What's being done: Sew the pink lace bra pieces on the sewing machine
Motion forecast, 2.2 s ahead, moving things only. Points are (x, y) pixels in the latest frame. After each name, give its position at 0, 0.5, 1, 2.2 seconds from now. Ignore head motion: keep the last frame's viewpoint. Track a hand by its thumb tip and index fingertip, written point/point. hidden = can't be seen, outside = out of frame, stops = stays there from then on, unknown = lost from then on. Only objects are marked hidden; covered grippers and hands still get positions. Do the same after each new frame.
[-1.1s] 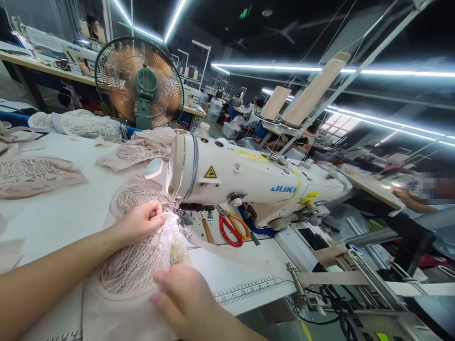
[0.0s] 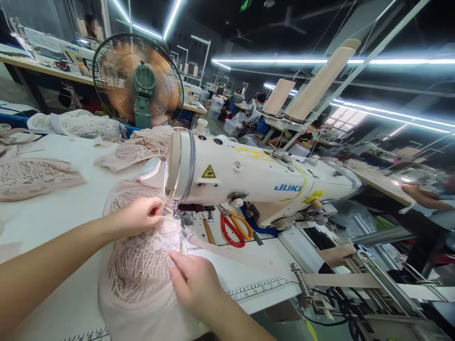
pink lace bra piece: (142, 258) (143, 259) (144, 263) (146, 271)
left hand: (158, 219)/(151, 219) (174, 224)/(156, 217) (156, 230)/(160, 231) (162, 234)/(166, 229)
right hand: (173, 270)/(167, 265) (170, 272)/(165, 260) (174, 268)/(170, 260) (181, 261)/(178, 262)

